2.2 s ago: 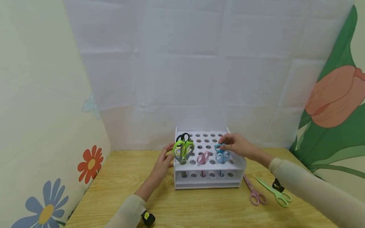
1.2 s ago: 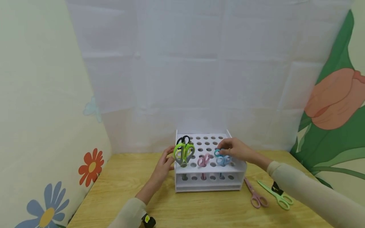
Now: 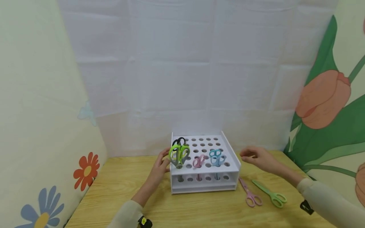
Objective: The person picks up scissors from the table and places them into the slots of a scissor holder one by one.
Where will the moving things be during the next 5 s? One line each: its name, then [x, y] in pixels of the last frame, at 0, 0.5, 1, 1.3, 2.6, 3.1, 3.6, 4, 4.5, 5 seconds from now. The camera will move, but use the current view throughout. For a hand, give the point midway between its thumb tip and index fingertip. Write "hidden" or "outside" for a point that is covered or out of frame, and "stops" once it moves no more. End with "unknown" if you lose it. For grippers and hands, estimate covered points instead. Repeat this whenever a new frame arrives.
pale green scissors: [270, 194] [270, 194] [270, 193] [271, 194] hidden [259, 180] [257, 180] [258, 178] [256, 175] [255, 172]
right hand: [234, 157] [254, 180] [266, 195] [268, 198] unknown

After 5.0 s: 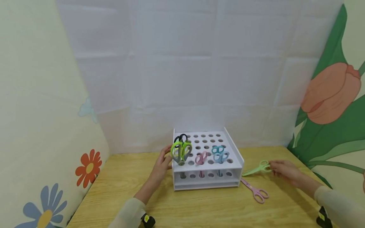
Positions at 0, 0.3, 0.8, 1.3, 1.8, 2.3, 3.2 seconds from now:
pale green scissors: [258, 169] [258, 167] [262, 162] [266, 152] [257, 140] [241, 136] hidden
right hand: [263, 164] [263, 162] [267, 155] [271, 144] [264, 133] [247, 128] unknown

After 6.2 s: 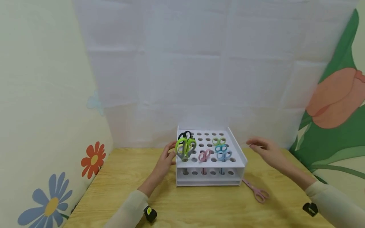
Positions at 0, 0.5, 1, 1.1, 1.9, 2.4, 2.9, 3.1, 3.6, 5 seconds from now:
large pink scissors: [255, 191] [255, 191] [255, 191] [255, 191] [255, 189] [256, 189] [257, 185] [256, 186] [258, 183] [257, 141]
right hand: [242, 145] [250, 165] [249, 183] [249, 186] [252, 193] [252, 193] [254, 189] [253, 188] [253, 184] [253, 140]

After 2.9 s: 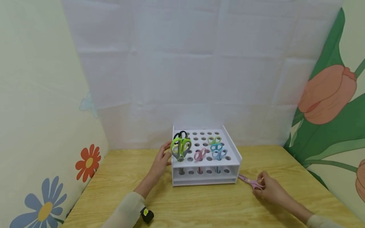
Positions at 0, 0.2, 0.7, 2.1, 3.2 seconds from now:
large pink scissors: [252, 182] [252, 183] [253, 180] [250, 138] hidden
right hand: [249, 186] [249, 185] [249, 182] [247, 138] unknown

